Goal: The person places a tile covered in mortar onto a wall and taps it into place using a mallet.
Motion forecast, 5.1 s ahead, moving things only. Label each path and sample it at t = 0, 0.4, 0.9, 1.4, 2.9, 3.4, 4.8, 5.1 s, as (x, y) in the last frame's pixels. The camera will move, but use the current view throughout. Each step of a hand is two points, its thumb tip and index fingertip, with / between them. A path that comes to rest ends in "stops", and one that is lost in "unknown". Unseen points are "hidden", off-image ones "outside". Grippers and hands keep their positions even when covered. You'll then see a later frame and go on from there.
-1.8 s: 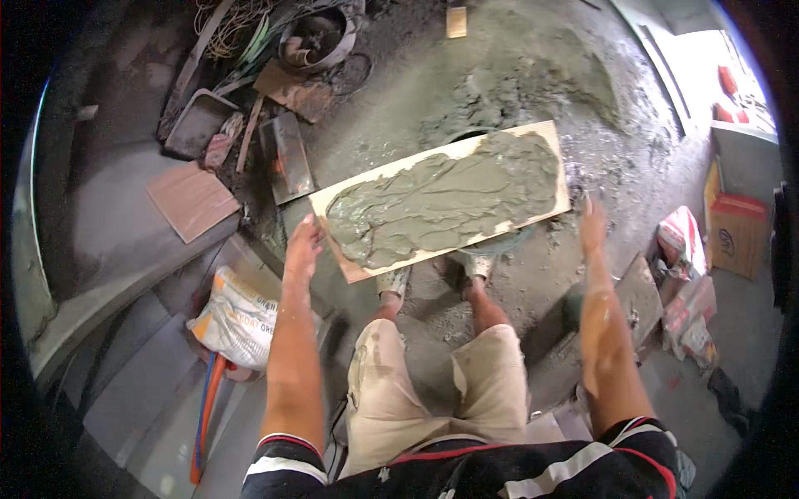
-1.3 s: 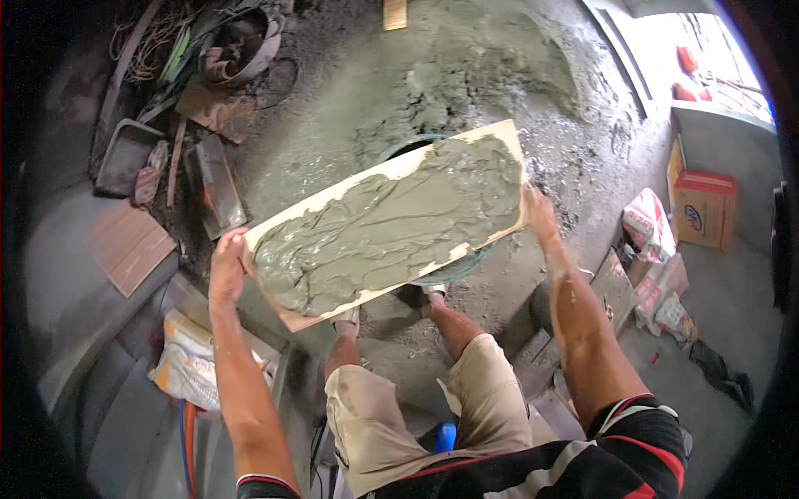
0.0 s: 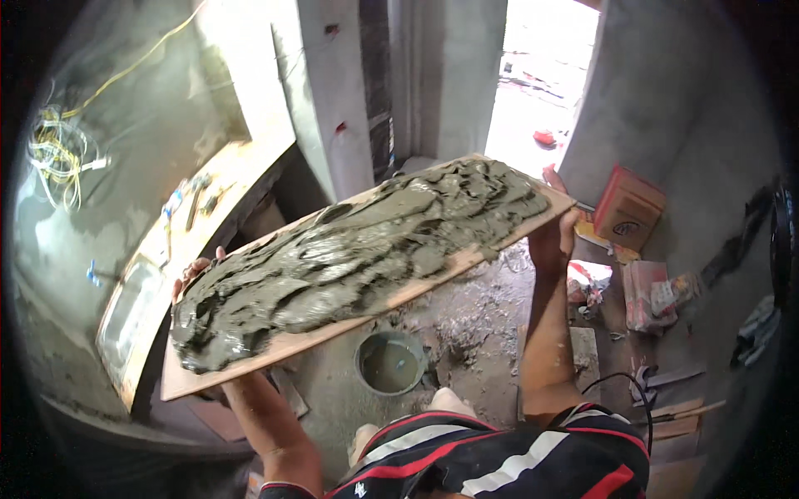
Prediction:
narrow white tile with mortar backing: (365, 259) (379, 130) (397, 63) (493, 112) (422, 113) (412, 101) (303, 239) (281, 262)
left hand: (180, 278)/(189, 279) (155, 209)/(175, 183) (206, 138)/(231, 115) (316, 137)/(341, 126) (275, 167)/(300, 146) (258, 154)/(283, 135) (202, 270)/(206, 262) (181, 262)/(185, 259)
right hand: (582, 213)/(549, 177) (614, 98)/(608, 100) (719, 98)/(698, 85) unknown

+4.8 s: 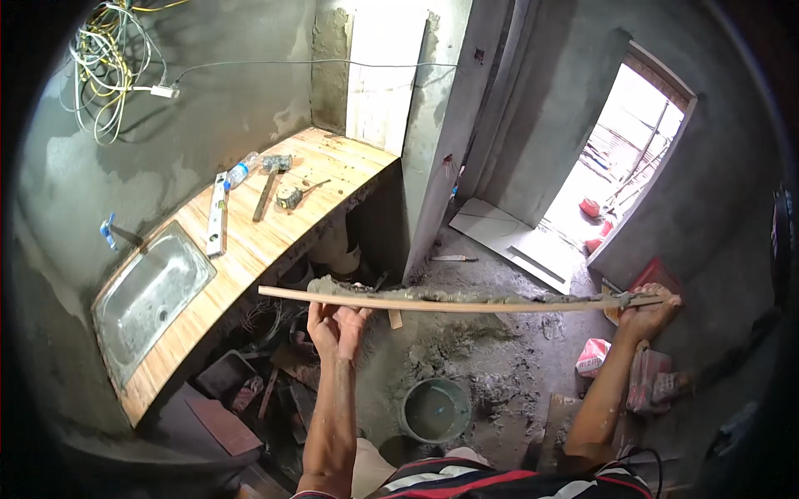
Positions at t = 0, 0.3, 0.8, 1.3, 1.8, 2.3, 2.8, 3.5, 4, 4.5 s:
narrow white tile with mortar backing: (474, 301) (435, 316) (410, 301) (344, 217) (304, 175) (306, 151) (288, 152) (289, 128) (272, 125) (277, 106)
left hand: (312, 294)/(329, 288) (283, 275)/(297, 276) (256, 246)/(272, 251) (210, 210)/(224, 207) (170, 209)/(182, 204) (186, 176)/(198, 170) (180, 158)/(188, 156) (215, 98)/(222, 97) (217, 76)/(221, 78) (248, 51)/(250, 55)
right hand: (679, 304)/(658, 294) (667, 328)/(641, 319) (615, 319)/(593, 308) (526, 217)/(501, 198) (452, 147)/(427, 143) (414, 132)/(393, 124) (390, 135)/(374, 128) (367, 140)/(359, 138) (336, 149)/(330, 147) (334, 148)/(330, 146)

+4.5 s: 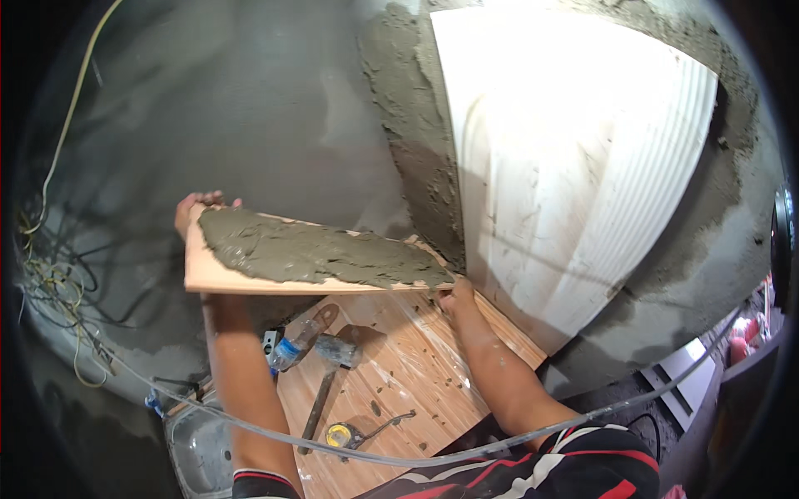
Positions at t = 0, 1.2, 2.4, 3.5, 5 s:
narrow white tile with mortar backing: (318, 256) (368, 196) (370, 175) (394, 170) (413, 148)
left hand: (194, 197)/(202, 204) (253, 87)/(261, 94) (268, 76)/(276, 81) (297, 45)/(304, 46) (336, 15)/(332, 26)
right hand: (454, 274)/(448, 267) (455, 282)/(456, 284) (398, 257)/(434, 235) (459, 286)/(459, 290) (446, 288)/(455, 287)

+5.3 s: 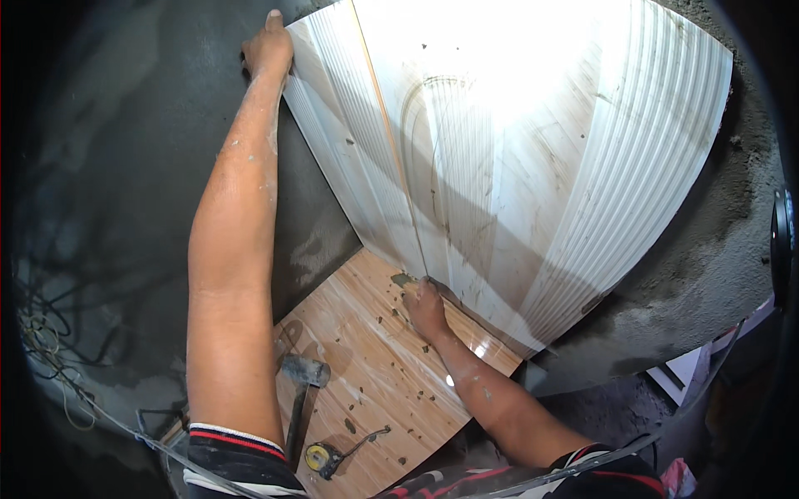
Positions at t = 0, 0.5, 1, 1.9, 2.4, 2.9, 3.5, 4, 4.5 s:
left hand: (272, 16)/(272, 32) (326, 46)/(299, 19) (341, 35)/(302, 10) (370, 58)/(308, 16) (377, 60)/(312, 14) (367, 61)/(325, 20) (424, 135)/(367, 121) (425, 151)/(372, 118) (410, 139)/(375, 114)
right hand: (409, 293)/(420, 290) (410, 300)/(422, 282) (380, 280)/(385, 277) (315, 225)/(332, 226) (337, 203)/(350, 208) (339, 205)/(355, 210) (386, 283)/(393, 283) (358, 250)/(361, 246) (350, 236)/(355, 231)

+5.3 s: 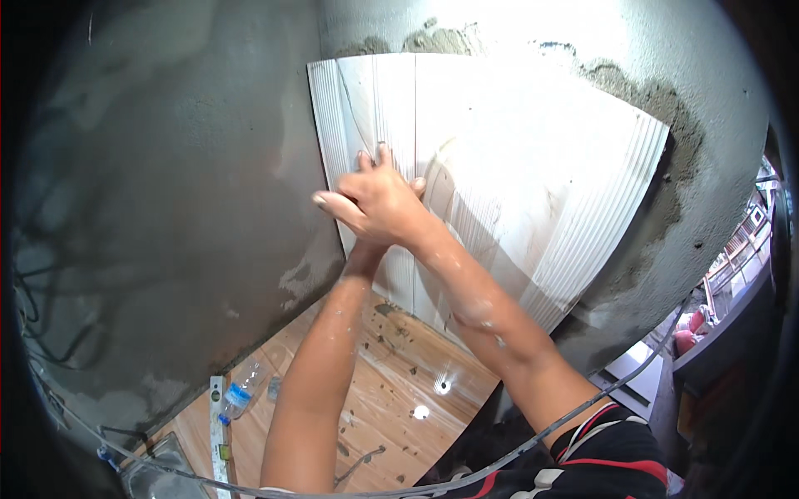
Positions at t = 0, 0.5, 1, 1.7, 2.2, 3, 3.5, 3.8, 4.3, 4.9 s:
rubber mallet: (290, 413) (290, 413) (290, 413) (290, 413) (290, 413) (290, 413) (286, 419) (287, 419) (306, 407) (391, 346)
left hand: (423, 192)/(381, 154) (427, 181)/(405, 148) (373, 179)/(342, 157) (391, 182)/(345, 145) (389, 181)/(335, 149) (398, 316)/(359, 292) outside/(265, 479) outside outside (354, 251)/(318, 216)
right hand: (333, 199)/(356, 204) (321, 132)/(335, 139) (347, 127)/(354, 134) (348, 125)/(355, 132) (351, 135)/(367, 149) (376, 383)/(376, 382) (285, 416)/(308, 430) (281, 418)/(296, 430) (300, 400)/(304, 410) (396, 358)/(403, 352)

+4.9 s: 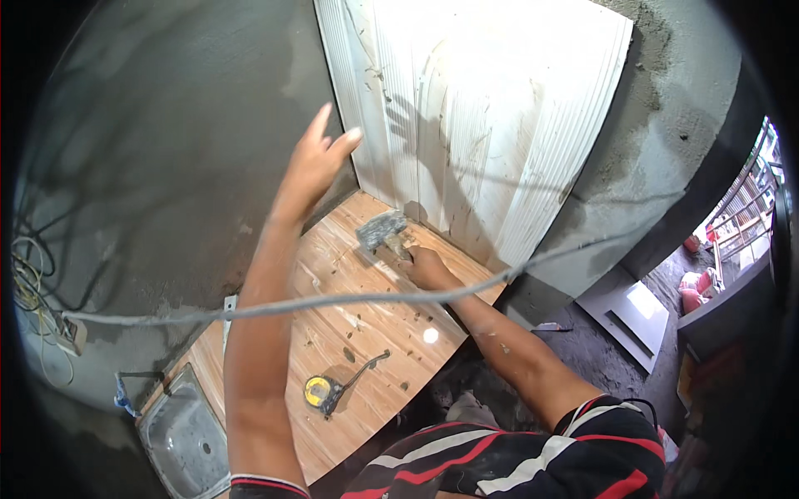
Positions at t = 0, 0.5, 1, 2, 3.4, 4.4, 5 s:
rubber mallet: (397, 247) (413, 227) (396, 231) (389, 207) (396, 173) (378, 244) (340, 118)
left hand: (357, 140)/(325, 117) (426, 85)/(385, 95) unknown
right hand: (403, 261)/(409, 258) (418, 241)/(422, 239) (406, 244)/(410, 243) (389, 222)/(395, 217) (411, 192)/(413, 188) (388, 256)/(392, 249) (336, 141)/(342, 133)

